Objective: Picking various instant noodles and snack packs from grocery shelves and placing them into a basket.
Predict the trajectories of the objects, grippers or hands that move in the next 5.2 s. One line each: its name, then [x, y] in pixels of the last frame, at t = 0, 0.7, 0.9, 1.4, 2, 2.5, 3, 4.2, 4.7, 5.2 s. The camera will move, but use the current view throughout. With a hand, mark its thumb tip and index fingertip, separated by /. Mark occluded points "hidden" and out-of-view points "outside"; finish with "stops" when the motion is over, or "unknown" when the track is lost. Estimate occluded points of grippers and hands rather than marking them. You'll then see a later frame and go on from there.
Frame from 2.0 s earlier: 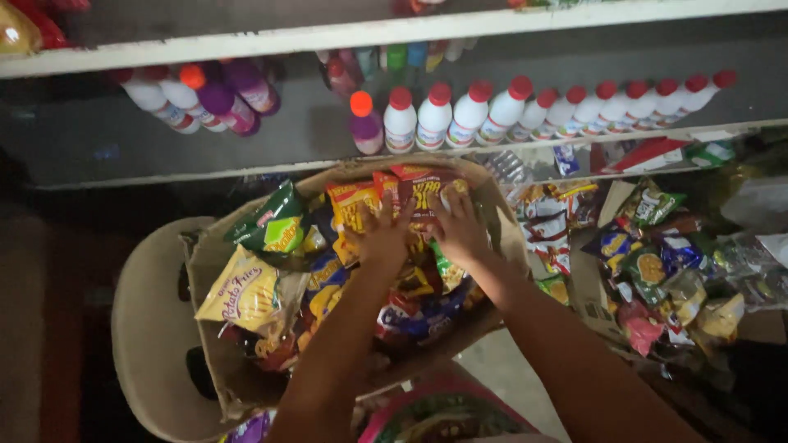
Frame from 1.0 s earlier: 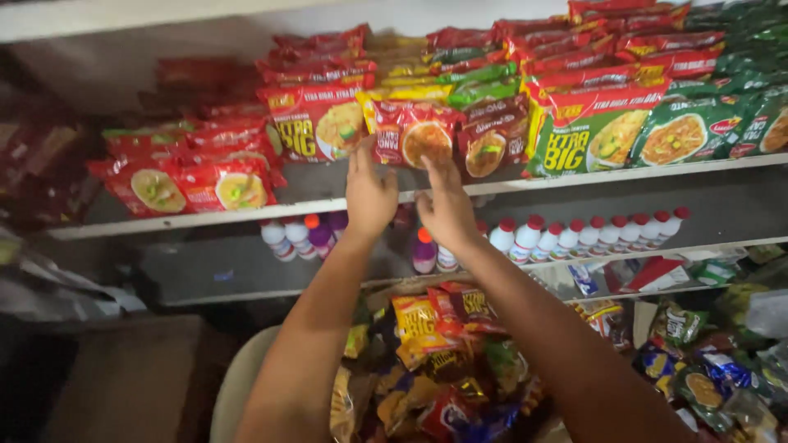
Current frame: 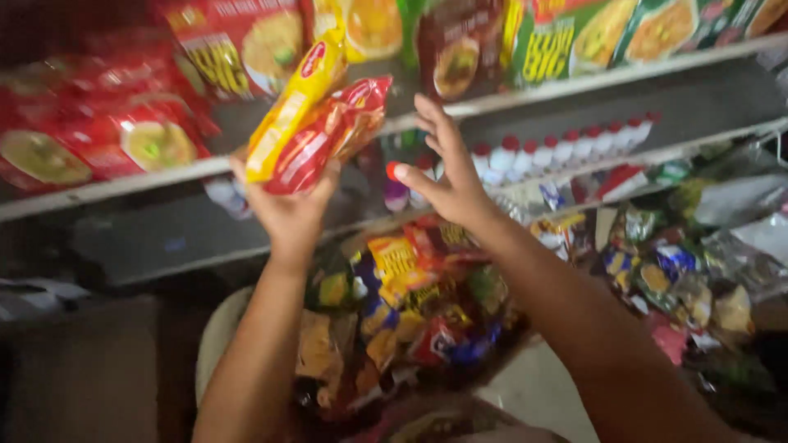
yellow and red noodle packs: [314, 123] [469, 259] [469, 263] [466, 260] [475, 291] stops
bunch of red noodle packs: [142, 135] [142, 135] [142, 135] [142, 135] [142, 135] [173, 124] [167, 113] [443, 313] [436, 308] [424, 358]
left hand: [339, 165]/[276, 138] [468, 273]/[427, 248] [466, 285]/[456, 258] [465, 287]/[457, 255] [296, 215]/[257, 188] [174, 158]/[97, 123] [170, 153]/[112, 101] [420, 316]/[407, 286] [426, 346]/[418, 307] [418, 324]/[407, 305]
right hand: [399, 176]/[422, 106] [485, 278]/[503, 237] [482, 284]/[481, 251] [479, 285]/[469, 252] [340, 204]/[332, 168] [188, 151]/[190, 73] [210, 147]/[212, 86] [449, 321]/[448, 283] [452, 338]/[426, 317] [417, 331]/[407, 301]

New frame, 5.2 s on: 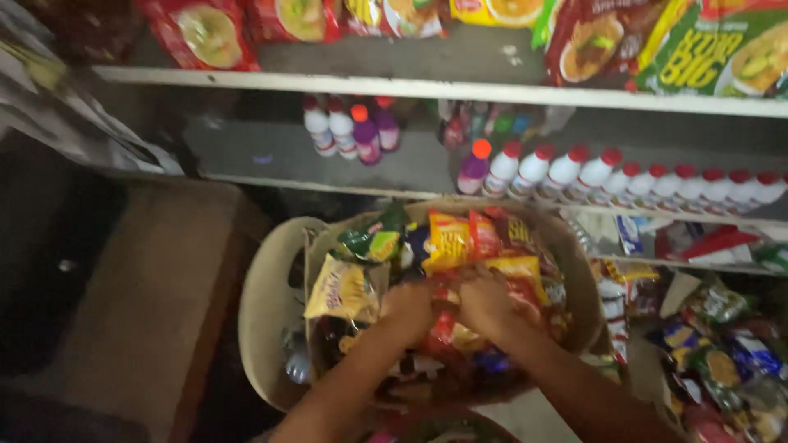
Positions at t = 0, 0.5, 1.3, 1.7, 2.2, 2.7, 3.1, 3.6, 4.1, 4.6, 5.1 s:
pair of red noodle packs: [203, 31] [203, 31] [195, 45] [259, 135] [406, 262] [401, 271] [383, 289] stops
pair of red noodle packs: [299, 17] [299, 17] [299, 17] [299, 17] [299, 17] [299, 17] [299, 17] [299, 17] [277, 28] [287, 41] [273, 73]
left hand: [444, 304]/[439, 284] [247, 112]/[226, 81] [194, 65]/[150, 13] [257, 155]/[217, 106] [394, 267]/[373, 231] [388, 302]/[382, 269] [386, 300]/[378, 274] [303, 157]/[288, 117] [258, 55]/outside [268, 72]/[253, 10] [259, 118]/[242, 73]
right hand: [441, 311]/[439, 280] [296, 130]/[293, 106] [240, 70]/[244, 42] [319, 153]/[325, 127] [438, 265]/[454, 240] [416, 309]/[408, 270] [410, 306]/[407, 271] [333, 162]/[330, 130] [304, 74]/[323, 6] [295, 85]/[321, 13] [289, 119]/[324, 47]

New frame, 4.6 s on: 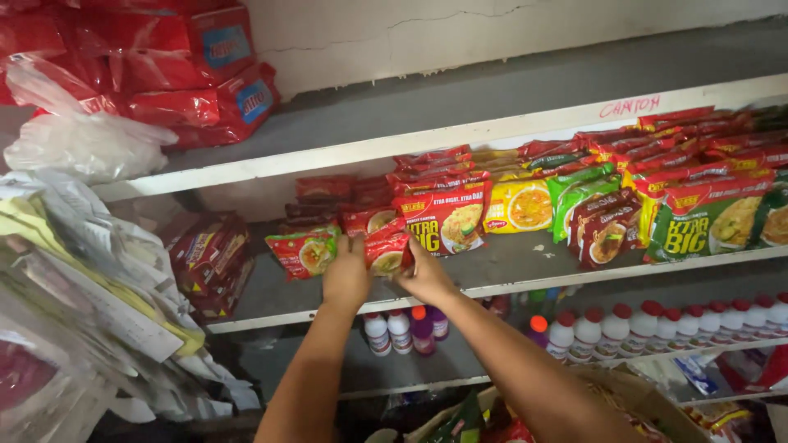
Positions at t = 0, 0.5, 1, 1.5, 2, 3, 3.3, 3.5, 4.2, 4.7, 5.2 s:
pair of red noodle packs: [387, 249] [397, 273] [519, 381] [568, 419] [580, 431] outside stops
red and green noodle packs: [303, 251] [303, 251] [303, 251] [303, 251] [303, 251] [303, 251] [303, 251] [303, 251] [321, 271] [388, 327] outside
left hand: [369, 272]/[360, 234] [379, 306]/[372, 277] [510, 413]/[486, 374] [554, 436]/[531, 406] outside [496, 411]/[494, 394] [365, 332]/[351, 310] [312, 303]/[282, 281] [314, 287]/[297, 268] [377, 351]/[361, 331] outside
right hand: [392, 277]/[405, 227] [401, 302]/[422, 248] [533, 397]/[524, 356] [590, 423]/[590, 403] outside/[598, 439] [511, 396]/[512, 388] [414, 330]/[413, 321] [363, 308]/[360, 290] [352, 301]/[351, 261] [426, 341]/[432, 321] outside

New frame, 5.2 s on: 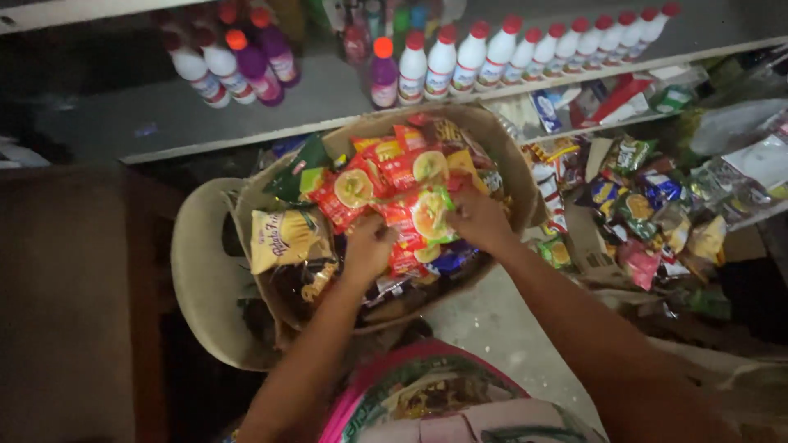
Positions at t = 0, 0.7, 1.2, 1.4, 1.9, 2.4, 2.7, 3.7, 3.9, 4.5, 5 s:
red and green noodle packs: [419, 218] [449, 277] [449, 277] [449, 277] [449, 277] [449, 277] [449, 277] [449, 277] [449, 277] hidden hidden
maroon noodle pack: outside outside outside outside outside outside [259, 140] [384, 290] [384, 290] hidden hidden
left hand: [396, 229]/[387, 225] [391, 235]/[384, 222] [59, 72]/[25, 41] outside outside [25, 9]/outside [251, 161]/[215, 136] [349, 240]/[342, 240] [283, 189]/[277, 183] outside outside
right hand: [446, 216]/[455, 211] [451, 216]/[451, 200] [145, 37]/[152, 29] outside outside [96, 58]/outside [277, 156]/[270, 122] [380, 241]/[381, 232] [326, 184]/[326, 173] outside outside

